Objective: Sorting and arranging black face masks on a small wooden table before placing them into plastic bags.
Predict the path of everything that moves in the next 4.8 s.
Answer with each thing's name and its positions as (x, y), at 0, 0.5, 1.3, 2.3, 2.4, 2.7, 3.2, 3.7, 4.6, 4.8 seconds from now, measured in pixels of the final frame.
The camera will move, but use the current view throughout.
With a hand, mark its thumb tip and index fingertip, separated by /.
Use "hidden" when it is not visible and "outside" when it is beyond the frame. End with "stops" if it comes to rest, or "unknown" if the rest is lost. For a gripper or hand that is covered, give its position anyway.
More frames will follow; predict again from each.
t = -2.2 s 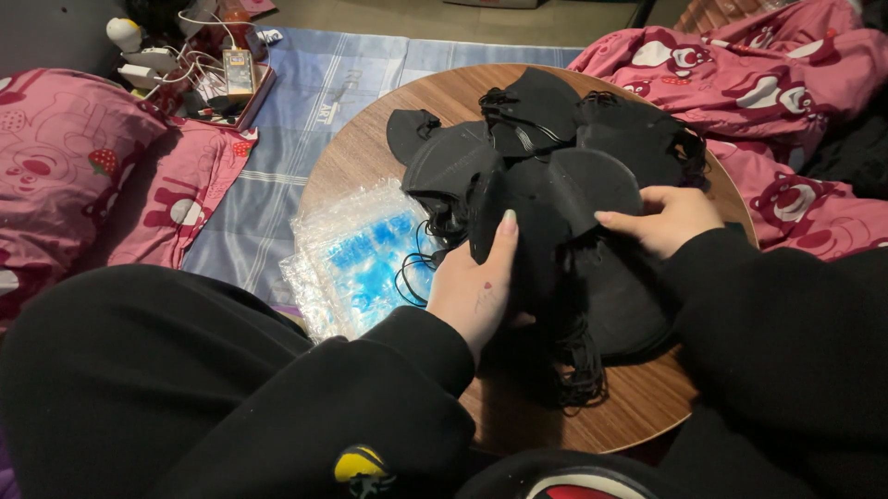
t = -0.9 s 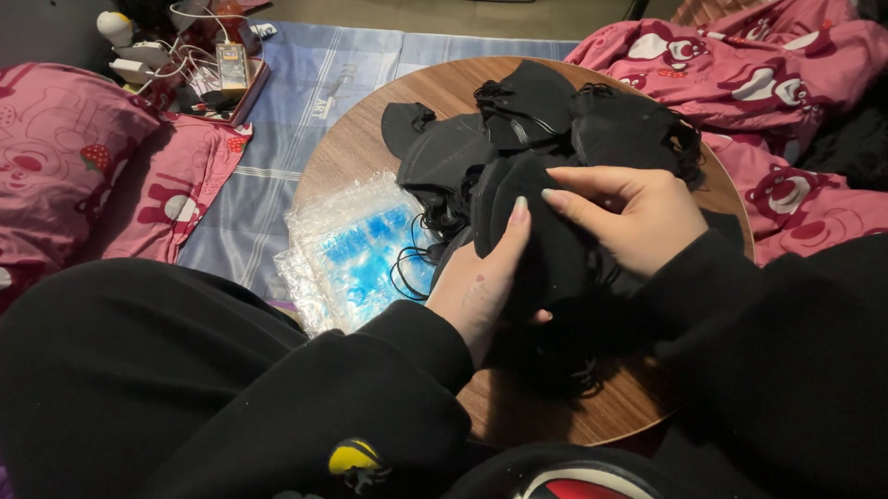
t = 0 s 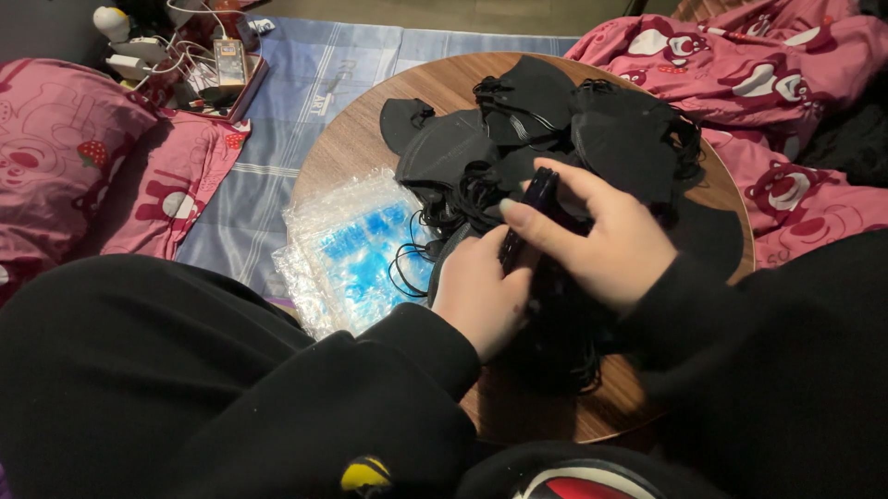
stack of black face masks: (534, 229) (533, 233) (502, 233) (508, 236) (508, 236) (512, 236) (534, 235) (543, 238) (517, 235) (502, 227)
black face mask: hidden hidden (609, 281) (609, 281) (607, 281) (617, 124) (557, 233) (551, 238) hidden hidden
left hand: (531, 252)/(521, 262) (536, 254)/(526, 271) (490, 188)/(488, 233) (498, 202)/(499, 243) (500, 204)/(499, 244) (496, 208)/(513, 237) (505, 190)/(550, 227) (560, 212)/(551, 246) (524, 209)/(506, 251) (508, 204)/(491, 245)
right hand: (506, 214)/(532, 166) (507, 227)/(521, 182) (589, 223)/(607, 199) (576, 225)/(588, 213) (566, 233)/(579, 220) (673, 107)/(683, 122) (565, 189)/(556, 170) (547, 196)/(543, 171) (568, 262)/(550, 203) (577, 253)/(563, 201)

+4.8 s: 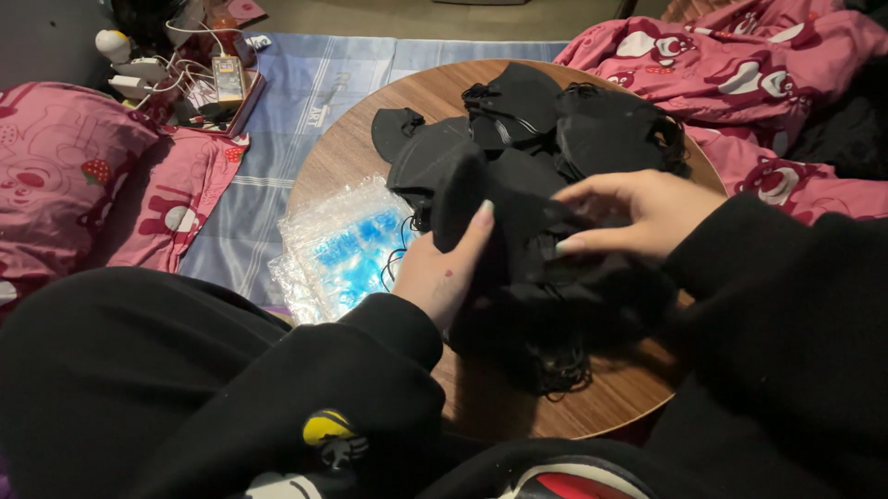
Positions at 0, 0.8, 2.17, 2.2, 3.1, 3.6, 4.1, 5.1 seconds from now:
stack of black face masks: (497, 229) (544, 214) (523, 233) (523, 233) (534, 259) (554, 265) (554, 256) (550, 248)
clear plastic bag: (347, 252) (360, 250) (437, 161) (445, 174) (505, 195) (488, 191) (495, 189) (592, 241)
left hand: (502, 206)/(487, 247) (350, 214)/(316, 233) (406, 169)/(427, 173) (400, 168)/(424, 172) (498, 215)/(510, 217) (522, 222)/(544, 185) (530, 230)/(547, 191) (473, 199)/(473, 237)
right hand: (571, 253)/(557, 203) (556, 181)/(553, 188) (558, 188)/(545, 206) (562, 191)/(553, 210) (542, 239)/(520, 220) (573, 198)/(570, 226) (558, 194)/(553, 200) (555, 236)/(569, 222)

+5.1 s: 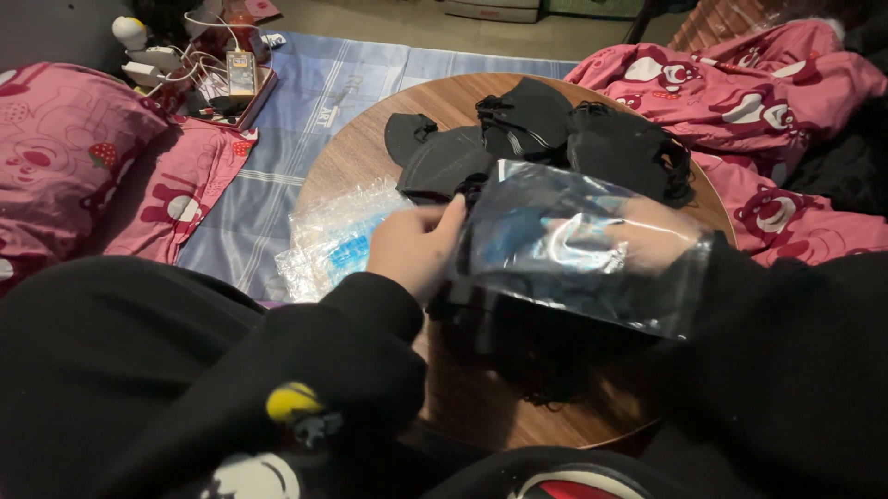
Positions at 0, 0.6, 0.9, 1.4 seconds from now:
stack of black face masks: (541, 256) (498, 182) (533, 192) (541, 231)
clear plastic bag: (583, 249) (500, 171) (515, 188) (534, 196)
left hand: (467, 206)/(467, 243) (442, 179)/(460, 198) (505, 203)/(492, 212) (529, 205)/(522, 223)
right hand: (546, 244)/(560, 231) (627, 147)/(579, 162) (583, 167)/(546, 191) (562, 187)/(561, 180)

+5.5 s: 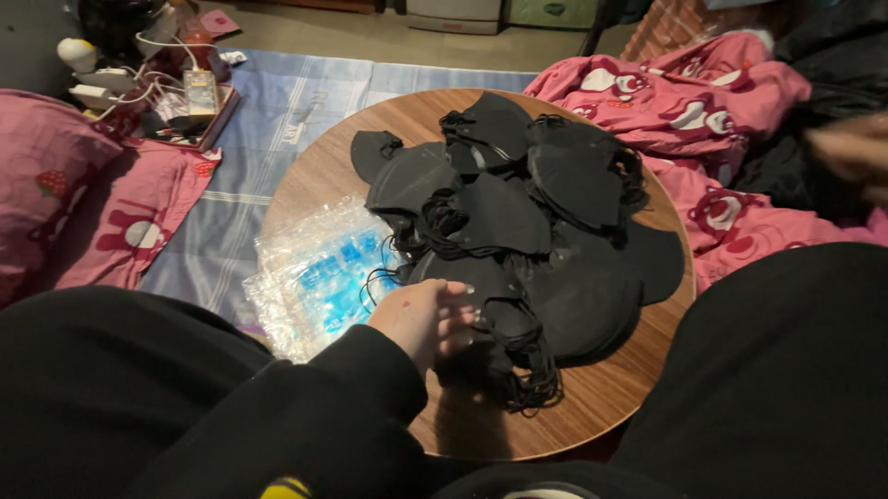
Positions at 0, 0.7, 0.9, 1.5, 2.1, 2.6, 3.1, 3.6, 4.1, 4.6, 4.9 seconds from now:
black face mask: (479, 298) (473, 303) (478, 302) (549, 284) (556, 262) stops
stack of black face masks: hidden hidden hidden (479, 335) (479, 335) (491, 244) (401, 236) (394, 222) (484, 249) (484, 255) (477, 250)
black face mask: hidden hidden hidden hidden hidden hidden (479, 337) (479, 305) (496, 251) (492, 257) hidden
left hand: (441, 283)/(461, 286) (430, 285)/(447, 286) (422, 277)/(438, 276) (388, 264)/(406, 253) (418, 275)/(439, 269) (454, 216)/(491, 256) (382, 217)/(392, 237) (388, 222)/(399, 238) (468, 224)/(494, 262) (471, 231)/(483, 270) (463, 226)/(473, 271)

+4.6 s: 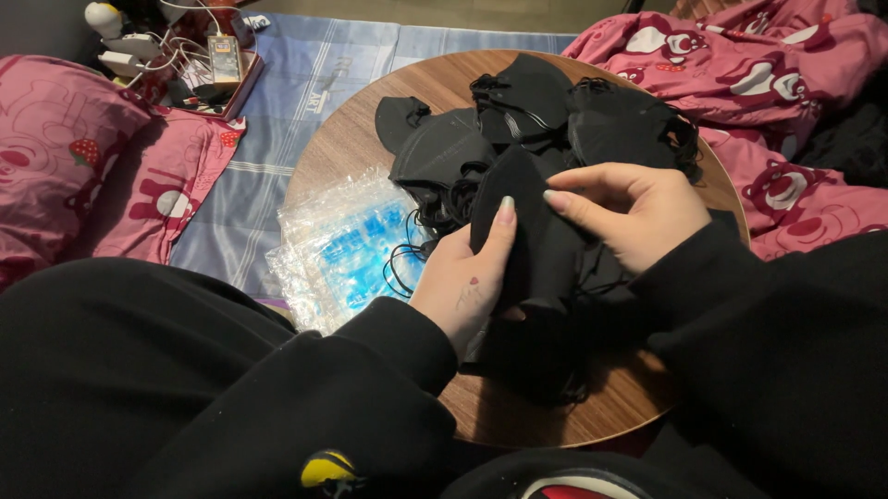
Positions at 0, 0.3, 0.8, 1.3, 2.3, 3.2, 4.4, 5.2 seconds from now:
stack of black face masks: (527, 229) (519, 224) (448, 187) (446, 186) (524, 221) (512, 232) (491, 214) (532, 242)
black face mask: hidden hidden (494, 312) (495, 312) (534, 225) hidden hidden hidden
black face mask: hidden hidden hidden hidden hidden hidden (560, 203) (543, 242)
left hand: (516, 201)/(524, 245) (508, 196)/(514, 246) (422, 162)/(434, 201) (421, 165)/(434, 204) (520, 193)/(522, 239) (512, 207)/(502, 255) (491, 187)/(509, 221) (530, 205)/(535, 250)
right hand: (553, 204)/(556, 185) (540, 221)/(552, 200) (520, 317)/(541, 284) (517, 324)/(535, 301) (553, 202)/(549, 172) (556, 241)/(550, 170) (589, 172)/(590, 154) (544, 205)/(539, 182)

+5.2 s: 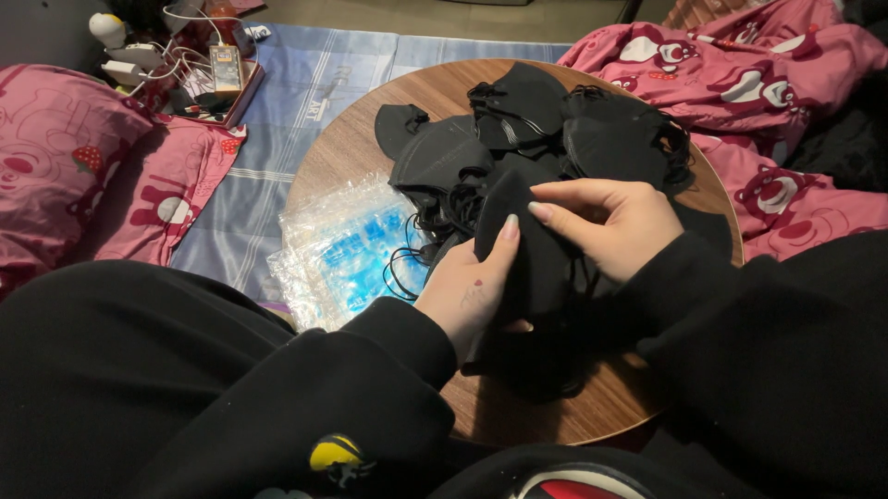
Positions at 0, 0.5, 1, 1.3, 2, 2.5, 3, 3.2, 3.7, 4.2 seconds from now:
stack of black face masks: (530, 249) (521, 261) (483, 223) (483, 224) (496, 233) (478, 225) (465, 224) (484, 226) (537, 237) (540, 247)
black face mask: hidden hidden hidden (606, 299) (608, 295) (621, 213) (521, 200) (527, 212) (555, 237) (551, 247)
left hand: (528, 213)/(533, 257) (532, 245)/(522, 290) (479, 202)/(486, 242) (478, 203)/(484, 237) (485, 210)/(495, 249) (457, 202)/(485, 230) (463, 187)/(478, 227) (485, 182)/(491, 222) (545, 221)/(545, 248) (549, 212)/(550, 248)
right hand: (541, 213)/(537, 191) (521, 233)/(504, 202) (574, 249)/(564, 204) (625, 290)/(634, 255) (624, 301)/(646, 263) (661, 181)/(656, 193) (526, 246)/(533, 243) (521, 272)/(534, 266) (550, 208)/(561, 185) (552, 199)/(552, 180)

